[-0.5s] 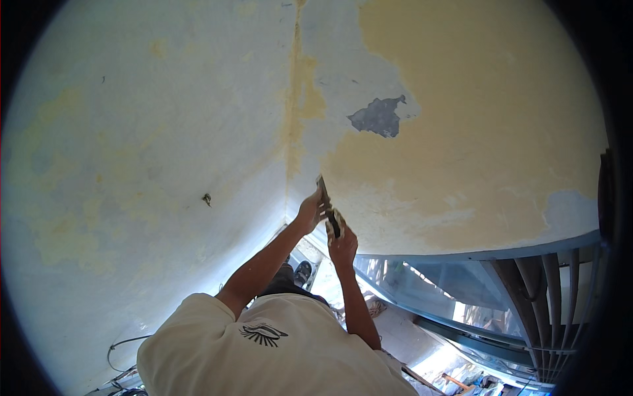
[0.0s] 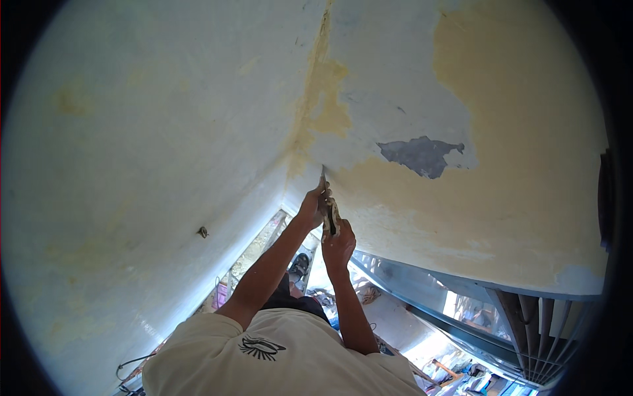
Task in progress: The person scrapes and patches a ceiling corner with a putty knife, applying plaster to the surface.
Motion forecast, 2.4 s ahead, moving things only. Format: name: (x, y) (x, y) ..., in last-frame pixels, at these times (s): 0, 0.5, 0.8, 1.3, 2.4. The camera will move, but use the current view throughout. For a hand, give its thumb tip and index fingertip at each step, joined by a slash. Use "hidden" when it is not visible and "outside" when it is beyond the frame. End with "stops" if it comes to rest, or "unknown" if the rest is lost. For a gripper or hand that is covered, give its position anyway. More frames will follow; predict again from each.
putty knife with black handle: (329, 207) (322, 205) (314, 193) (319, 201) (323, 192)
left hand: (321, 177)/(327, 183) (314, 173)/(319, 180) (307, 167)/(312, 174) (311, 170)/(316, 177) (314, 160)/(319, 166)
right hand: (328, 226)/(334, 218) (317, 222)/(324, 215) (312, 215)/(318, 205) (315, 223)/(323, 215) (321, 216)/(328, 206)

